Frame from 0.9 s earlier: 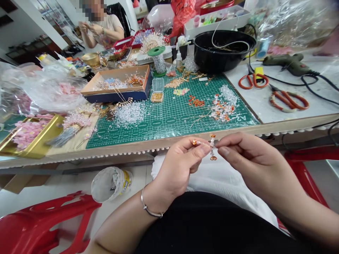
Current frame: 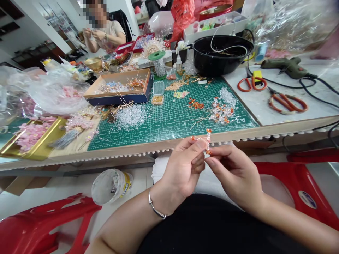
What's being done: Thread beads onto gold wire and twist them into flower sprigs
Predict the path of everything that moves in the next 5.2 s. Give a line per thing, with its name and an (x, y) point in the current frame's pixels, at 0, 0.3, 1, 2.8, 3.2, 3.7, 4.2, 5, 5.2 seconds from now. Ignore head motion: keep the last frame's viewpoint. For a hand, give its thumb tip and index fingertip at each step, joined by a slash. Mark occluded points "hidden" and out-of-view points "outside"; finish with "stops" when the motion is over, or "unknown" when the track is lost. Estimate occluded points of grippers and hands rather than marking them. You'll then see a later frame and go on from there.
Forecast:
orange and clear bead sprig: (207, 143) (205, 139) (213, 148) (225, 181) (227, 184) (226, 178) (230, 185) (228, 165) (227, 163)
left hand: (208, 140)/(204, 149) (205, 136)/(203, 140) (212, 150)/(214, 150) (234, 192)/(224, 193) (229, 195)/(225, 193) (231, 188)/(228, 188) (236, 191)/(228, 194) (232, 176)/(220, 185) (218, 174)/(219, 179)
right hand: (206, 158)/(206, 155) (212, 141)/(214, 159) (225, 155)/(222, 162) (231, 171)/(241, 180) (233, 175)/(245, 184) (231, 170)/(228, 181) (230, 180)/(229, 186) (232, 162)/(231, 168) (232, 160)/(234, 170)

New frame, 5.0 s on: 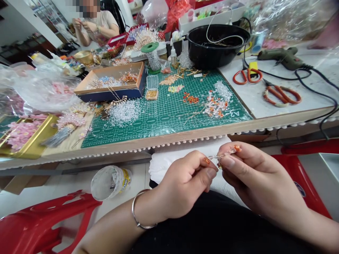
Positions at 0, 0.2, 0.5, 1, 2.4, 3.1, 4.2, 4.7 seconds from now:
orange and clear bead sprig: (218, 158) (218, 157) (219, 162) (212, 164) (170, 116) stops
thin wire strand with clear beads: hidden hidden hidden hidden hidden (127, 97) (136, 97) (144, 103)
left hand: (220, 169)/(209, 178) (209, 168)/(210, 173) (208, 172)/(214, 176) (206, 186)/(214, 181) (123, 124)/(128, 125) (106, 100)/(111, 102) (123, 99)/(124, 100) (126, 107)/(128, 106)
right hand: (221, 156)/(221, 162) (221, 153)/(223, 163) (223, 162)/(223, 165) (213, 165)/(214, 169) (156, 111)/(156, 109) (140, 92)/(146, 96) (147, 93)/(152, 97) (154, 96)/(155, 106)

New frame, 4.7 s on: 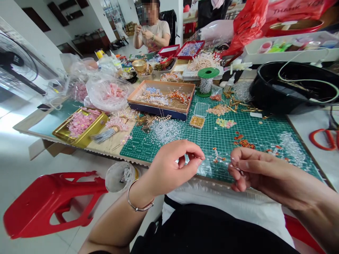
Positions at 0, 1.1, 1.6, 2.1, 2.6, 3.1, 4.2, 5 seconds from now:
thin wire strand with clear beads: (217, 161) (214, 170) (225, 187) (226, 193) (226, 188) (225, 185) (221, 187) (217, 182)
left hand: (198, 160)/(203, 162) (191, 165)/(196, 166) (222, 188)/(222, 188) (222, 192)/(219, 197) (218, 191)/(216, 194) (218, 191)/(217, 186) (217, 186)/(217, 192) (203, 171)/(211, 175)
right hand: (232, 159)/(221, 159) (235, 174)/(238, 171) (227, 185)/(232, 186) (225, 197)/(230, 197) (232, 200)/(239, 198) (236, 197)/(240, 195) (223, 191)/(227, 196) (222, 178)/(231, 182)

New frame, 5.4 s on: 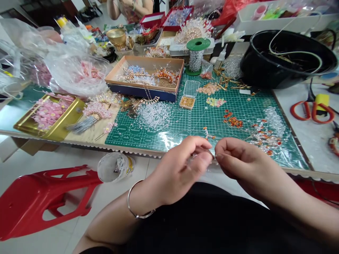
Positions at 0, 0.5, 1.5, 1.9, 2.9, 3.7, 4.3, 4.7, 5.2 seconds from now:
thin wire strand with clear beads: (212, 158) (207, 160) (212, 162) (210, 165) (210, 161) (211, 161) (209, 160) (213, 163) (209, 160)
left hand: (212, 154)/(213, 149) (196, 146)/(204, 147) (210, 166)/(210, 170) (209, 170)/(205, 172) (210, 162)/(207, 169) (212, 168)/(213, 160) (211, 159)/(205, 167) (209, 160)/(206, 165) (217, 164)/(206, 167)
right hand: (212, 158)/(221, 164) (215, 160)/(223, 167) (213, 166)/(222, 174) (212, 167)/(214, 177) (211, 164)/(219, 173) (207, 158)/(213, 171) (209, 155)/(216, 172) (221, 141)/(213, 154) (216, 164)/(210, 170)

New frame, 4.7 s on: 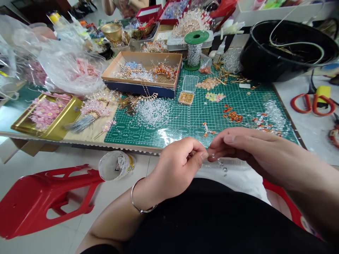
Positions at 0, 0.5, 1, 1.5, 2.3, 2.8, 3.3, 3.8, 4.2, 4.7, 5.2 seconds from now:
thin wire strand with clear beads: (213, 157) (209, 155) (204, 157) (217, 158) (214, 154) (212, 151) (205, 137) (215, 129) (218, 127) (218, 130) (223, 141)
left hand: (209, 154)/(206, 160) (217, 158)/(206, 162) (194, 136)/(202, 142) (223, 159)/(220, 155) (219, 157)/(210, 159) (212, 154)/(208, 155) (204, 124)/(208, 138) (212, 126)/(211, 133) (225, 124)/(213, 129) (221, 129)/(213, 134) (226, 141)/(221, 143)
right hand: (221, 135)/(213, 148) (216, 159)/(210, 165) (226, 154)/(226, 160) (225, 157)/(224, 163) (213, 153)/(217, 160) (216, 149)/(218, 156) (218, 137)/(222, 143) (215, 130)/(219, 133) (218, 121)/(223, 128) (219, 129)/(221, 134) (223, 140)/(228, 147)

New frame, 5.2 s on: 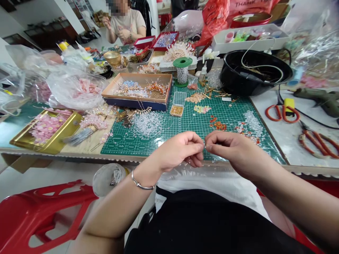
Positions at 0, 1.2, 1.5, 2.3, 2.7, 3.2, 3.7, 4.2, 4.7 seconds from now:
thin wire strand with clear beads: (204, 147) (206, 156) (203, 157) (201, 156) (212, 157) (211, 162) (212, 164) (209, 162) (212, 164)
left hand: (205, 147)/(202, 149) (202, 156)/(202, 160) (203, 148)/(206, 154) (189, 144)/(198, 137) (212, 159)/(211, 161) (201, 158)/(202, 165) (201, 160)/(201, 166) (202, 160)/(202, 167) (204, 161)/(204, 167)
right hand: (205, 147)/(209, 153) (203, 158)/(209, 162) (206, 152)/(215, 160) (209, 155)/(215, 164) (208, 159)/(213, 167) (214, 147)/(210, 163) (217, 144)/(210, 160) (207, 158)/(217, 171) (210, 155)/(219, 169)

